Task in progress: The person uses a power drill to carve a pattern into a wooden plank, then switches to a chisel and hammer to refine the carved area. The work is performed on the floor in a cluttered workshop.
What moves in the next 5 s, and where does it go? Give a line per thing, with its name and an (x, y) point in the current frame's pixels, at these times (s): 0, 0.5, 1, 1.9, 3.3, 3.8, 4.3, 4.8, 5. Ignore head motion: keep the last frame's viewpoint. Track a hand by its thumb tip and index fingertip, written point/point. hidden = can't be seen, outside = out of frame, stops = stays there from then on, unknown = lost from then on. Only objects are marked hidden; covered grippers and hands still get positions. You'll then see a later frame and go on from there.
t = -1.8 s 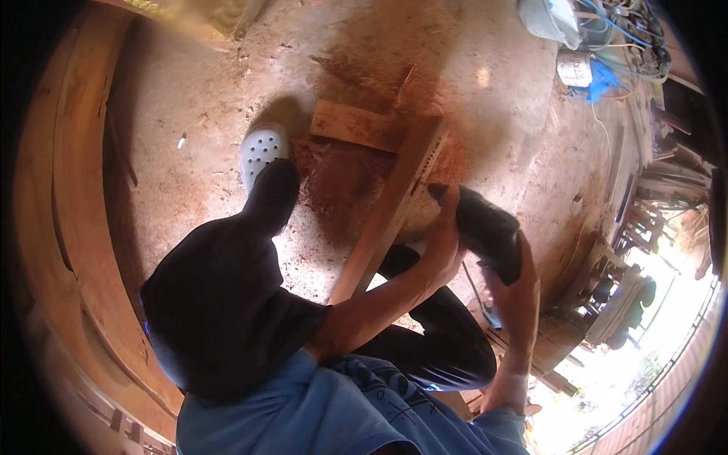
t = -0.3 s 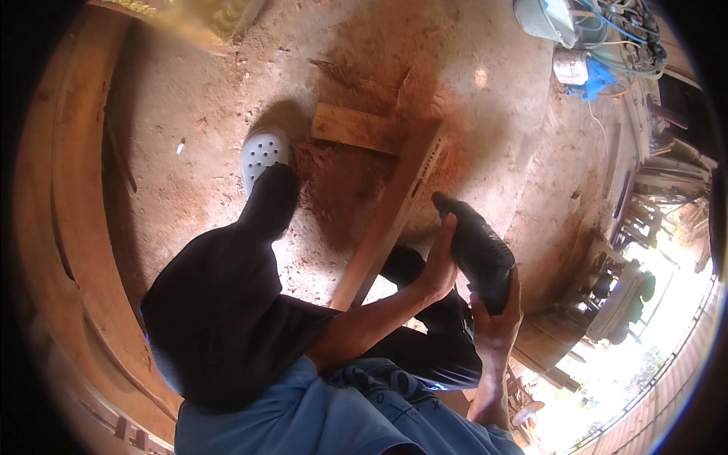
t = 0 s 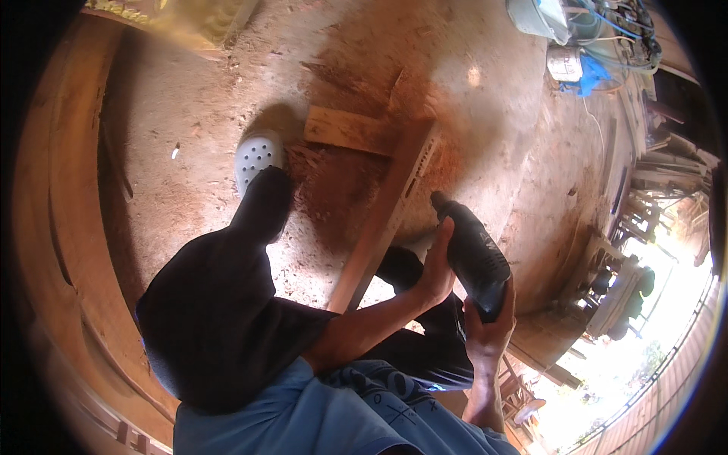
dark corded power drill: (474, 253) (467, 250) (436, 256) (439, 253) (426, 242) (429, 239) (433, 234) (452, 227) (455, 233)
left hand: (440, 218)/(471, 224) (430, 218)/(462, 225) (410, 210)/(450, 225) (414, 204)/(451, 226) (428, 196)/(433, 214) (419, 193)/(441, 215) (415, 192)/(446, 211) (416, 189)/(453, 204) (423, 195)/(457, 210)
right hand: (470, 302)/(504, 270) (464, 298)/(497, 263) (432, 297)/(463, 264) (440, 296)/(466, 260) (401, 285)/(412, 265) (414, 279)/(440, 251) (428, 284)/(452, 242) (457, 281)/(473, 230) (457, 285)/(477, 236)

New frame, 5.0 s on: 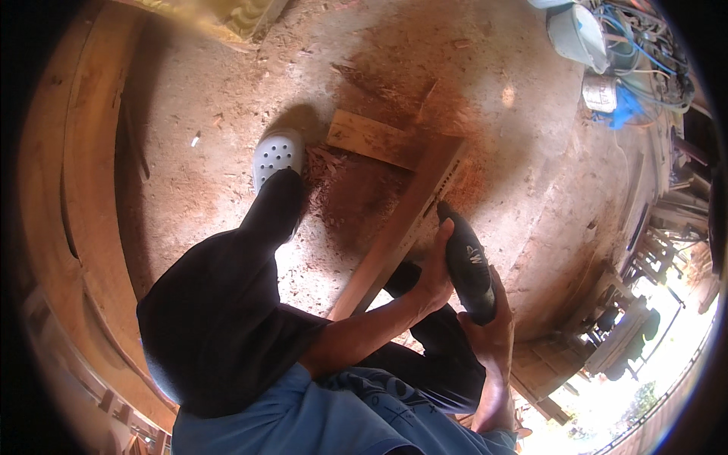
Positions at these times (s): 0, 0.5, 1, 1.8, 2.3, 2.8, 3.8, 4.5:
dark corded power drill: (468, 262) (497, 242) (499, 198) (465, 263) (430, 271) (447, 278) (481, 230) (447, 265)
left hand: (441, 218)/(473, 237) (461, 202)/(495, 215) (467, 213)/(495, 231) (433, 222)/(466, 237) (417, 231)/(447, 250) (424, 234)/(463, 250) (459, 249)/(476, 257) (446, 282)/(452, 281)
right hand: (461, 315)/(489, 268) (498, 293)/(516, 249) (523, 237)/(516, 201) (458, 315)/(486, 269) (419, 310)/(453, 283) (431, 324)/(464, 288) (492, 275)/(496, 234) (424, 310)/(454, 283)

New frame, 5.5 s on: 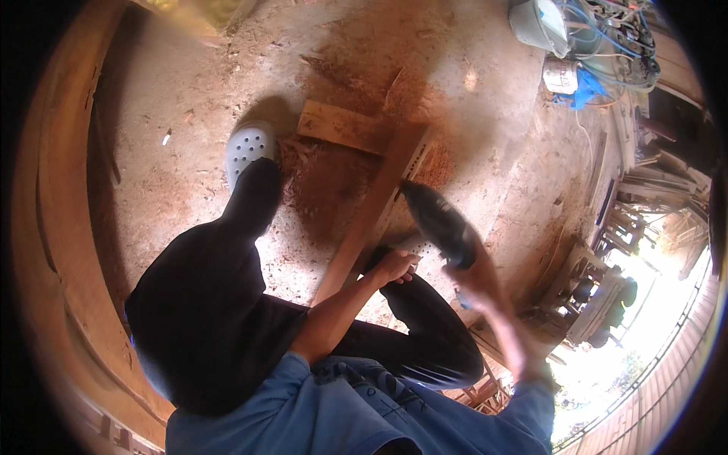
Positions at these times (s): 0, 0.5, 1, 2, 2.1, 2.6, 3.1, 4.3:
dark corded power drill: (440, 224) (459, 268) (450, 258) (410, 260) (413, 257) (413, 236) (420, 249) (452, 206)
left hand: (421, 257)/(416, 263) (411, 224)/(435, 239) (420, 209)/(453, 225) (392, 213)/(429, 229) (394, 209)/(430, 227) (394, 191)/(430, 208) (402, 200)/(439, 219) (396, 195)/(437, 210)
right hand: (447, 264)/(461, 221) (453, 319)/(469, 286) (441, 309)/(466, 271) (407, 296)/(437, 267) (406, 291)/(438, 261) (416, 277)/(438, 241) (423, 293)/(446, 252) (459, 252)/(470, 207)

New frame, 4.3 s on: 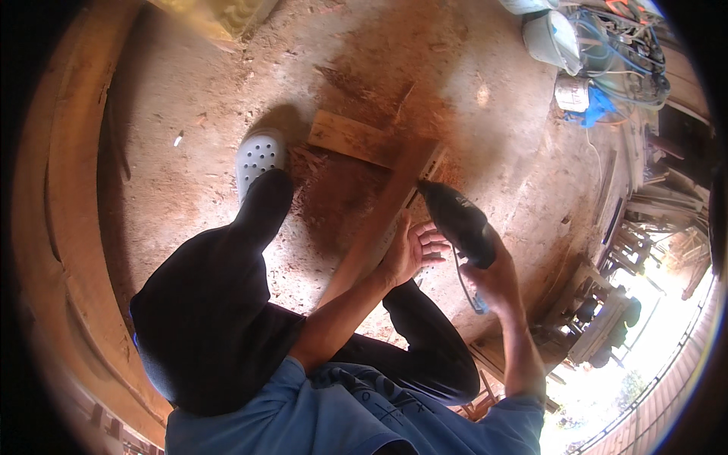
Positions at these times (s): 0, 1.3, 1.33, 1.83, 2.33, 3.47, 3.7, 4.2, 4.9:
dark corded power drill: (458, 223) (412, 262) (411, 261) (406, 255) (475, 242) (434, 255) (418, 264) (401, 256) (487, 217)
left hand: (403, 210)/(444, 226) (403, 222)/(433, 241) (402, 222)/(432, 241) (395, 217)/(426, 236) (444, 221)/(473, 238) (409, 207)/(443, 224) (409, 216)/(437, 234) (400, 218)/(419, 238) (426, 234)/(446, 254)
right hand: (463, 269)/(477, 225) (400, 300)/(435, 275) (399, 300)/(433, 276) (396, 294)/(429, 270) (471, 278)/(504, 249) (419, 292)/(460, 260) (398, 299)/(439, 278) (388, 291)/(414, 275) (496, 250)/(510, 222)

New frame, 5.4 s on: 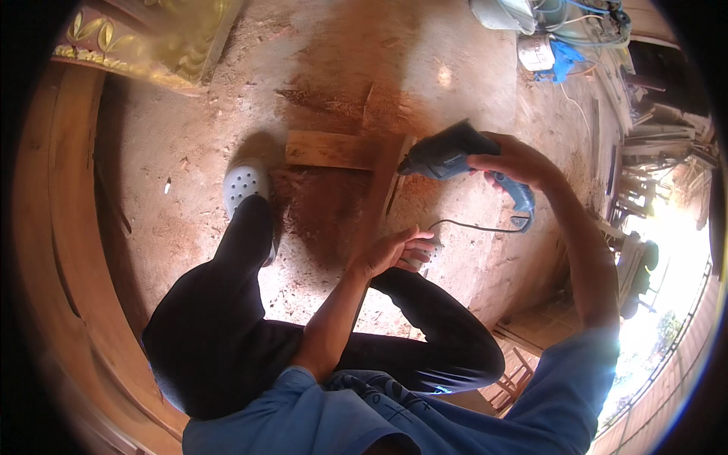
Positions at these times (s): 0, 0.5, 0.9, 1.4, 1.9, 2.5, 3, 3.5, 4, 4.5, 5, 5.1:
dark corded power drill: (453, 154) (433, 217) (428, 244) (485, 190) (455, 139) (448, 203) (464, 135) (467, 135) (461, 119) (457, 113) stops
left hand: (415, 226)/(432, 239) (355, 165)/(369, 170) (431, 212)/(437, 209) (495, 189)/(479, 169) (460, 90)/(451, 113) (461, 190)/(450, 175) (467, 80)/(462, 108) (465, 78)/(455, 106) (463, 67)/(454, 89) stops
right hand: (468, 161)/(470, 158) (432, 250)/(458, 210) (422, 279)/(455, 243) (486, 215)/(491, 194) (462, 128)/(475, 148) (444, 230)/(461, 196) (467, 124)/(484, 143) (477, 126)/(487, 143) (468, 103)/(483, 120) (469, 108)/(478, 112) (466, 103)/(480, 109) (465, 100)/(478, 113)

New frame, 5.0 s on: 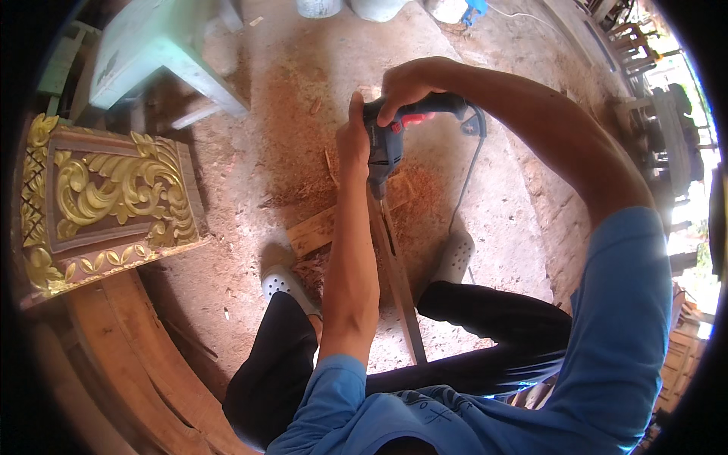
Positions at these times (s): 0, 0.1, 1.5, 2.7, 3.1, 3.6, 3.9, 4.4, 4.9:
dark corded power drill: (388, 136) (388, 138) (404, 192) (423, 273) (416, 287) (415, 293) (416, 308) stops
left hand: (355, 95)/(377, 116) (357, 94)/(379, 117) (382, 161)/(394, 177) (442, 295)/(430, 257) (438, 326)/(431, 283) (447, 295)/(423, 284) (452, 301)/(421, 292) (443, 293)/(422, 287) (448, 287)/(422, 285)
right hand: (378, 128)/(403, 116) (374, 127)/(403, 122) (399, 202)/(417, 183) (442, 320)/(449, 268) (423, 331)/(441, 293) (421, 332)/(436, 296) (422, 346)/(435, 309) (422, 335)/(434, 299) (429, 342)/(439, 300)

